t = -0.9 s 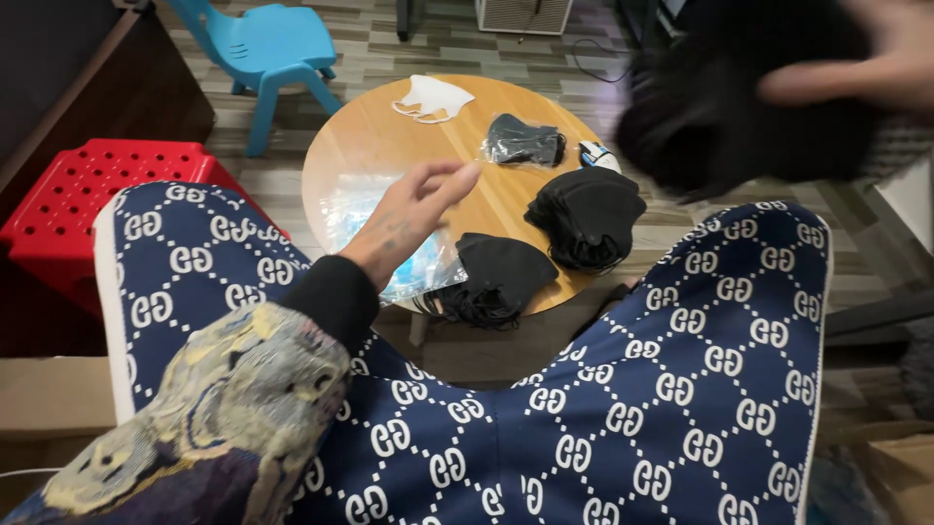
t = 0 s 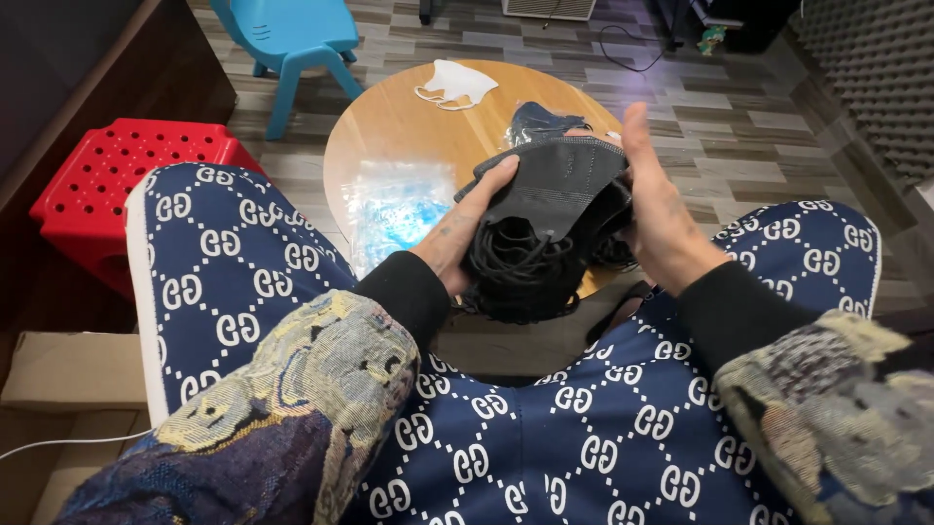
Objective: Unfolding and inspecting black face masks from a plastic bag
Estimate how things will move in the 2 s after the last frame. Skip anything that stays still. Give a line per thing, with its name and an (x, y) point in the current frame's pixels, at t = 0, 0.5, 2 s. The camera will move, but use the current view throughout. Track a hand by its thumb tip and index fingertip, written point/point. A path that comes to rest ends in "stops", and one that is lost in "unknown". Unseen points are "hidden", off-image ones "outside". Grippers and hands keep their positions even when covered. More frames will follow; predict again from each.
stack of black face masks: (544, 222) (557, 212) (542, 250)
left hand: (528, 148)/(524, 178) (534, 150)/(563, 166) (562, 242)/(502, 245)
right hand: (639, 101)/(563, 133) (670, 73)/(641, 153) (562, 198)/(569, 221)

